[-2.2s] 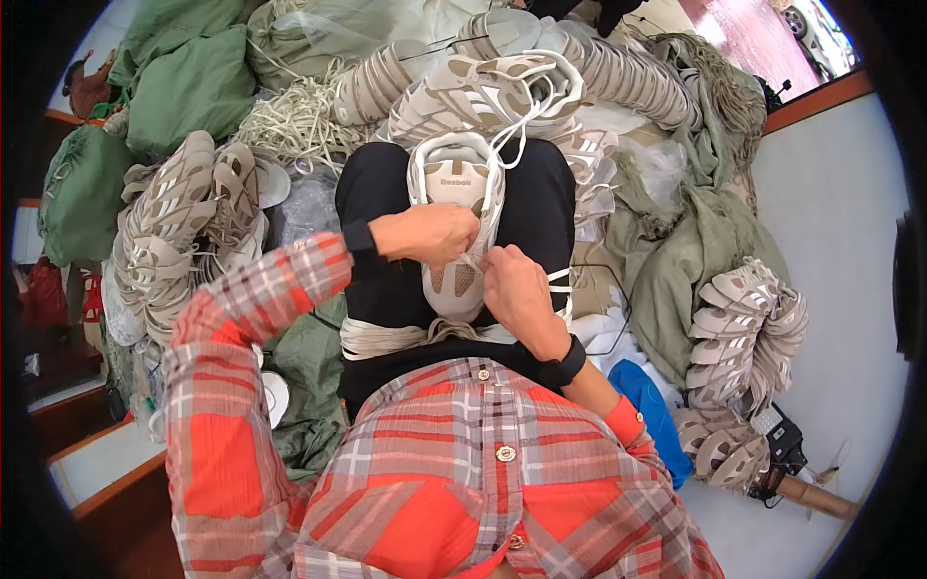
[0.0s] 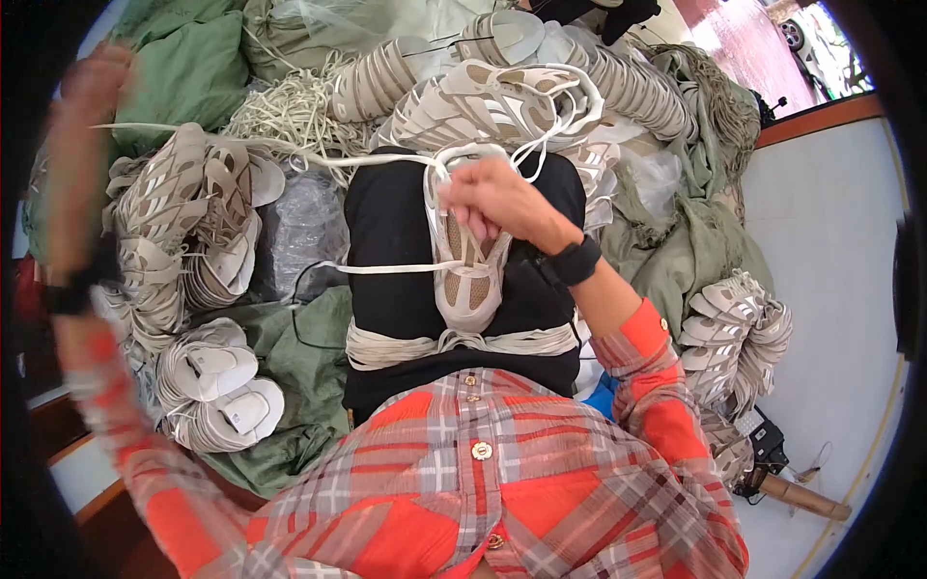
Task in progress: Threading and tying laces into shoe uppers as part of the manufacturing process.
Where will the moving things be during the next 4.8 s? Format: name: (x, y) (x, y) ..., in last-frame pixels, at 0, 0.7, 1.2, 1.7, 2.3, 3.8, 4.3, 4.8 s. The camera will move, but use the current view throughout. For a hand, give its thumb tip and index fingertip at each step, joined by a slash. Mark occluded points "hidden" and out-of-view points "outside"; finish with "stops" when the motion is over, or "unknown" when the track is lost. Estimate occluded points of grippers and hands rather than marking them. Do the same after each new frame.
white flat shoelace: (435, 266) (324, 316) (324, 336) (459, 308) (439, 281) (435, 288) (535, 270) (526, 249)
beige Reebok shoe upper: (469, 239) (469, 239) (469, 239) (469, 239) (453, 233) (442, 255) stops
left hand: (44, 345)/(35, 298) (257, 372)/(267, 378) (188, 401)/(189, 401) (280, 308)/(286, 304) (433, 279)/(424, 289) (394, 343)/(399, 352) (426, 287)/(447, 256) (430, 254)/(437, 243)
right hand: (443, 198)/(454, 217) (373, 290)/(398, 290) (553, 235)/(571, 244) (493, 299)/(483, 300) (448, 281)/(432, 274) (626, 143)/(616, 142) (875, 283)/(882, 270) (744, 205)/(739, 196)

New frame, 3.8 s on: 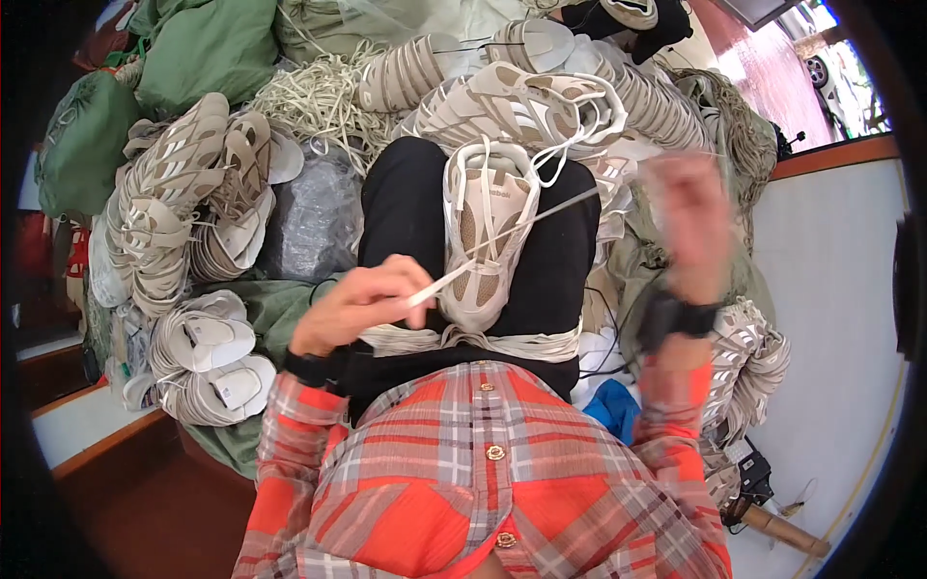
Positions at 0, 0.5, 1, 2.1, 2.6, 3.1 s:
white flat shoelace: (472, 263) (559, 282) (556, 259) (498, 276) (480, 250) (465, 241)
left hand: (418, 307)/(420, 319) (456, 268)/(484, 242) (469, 236)/(478, 227) (492, 249)/(498, 246) (421, 172)/(417, 165) (429, 224)/(431, 238)
right hand: (673, 174)/(663, 171) (875, 365)/(883, 353) (765, 266)/(762, 257) (513, 264)/(512, 264) (499, 279)/(511, 270) (495, 270)/(498, 253)

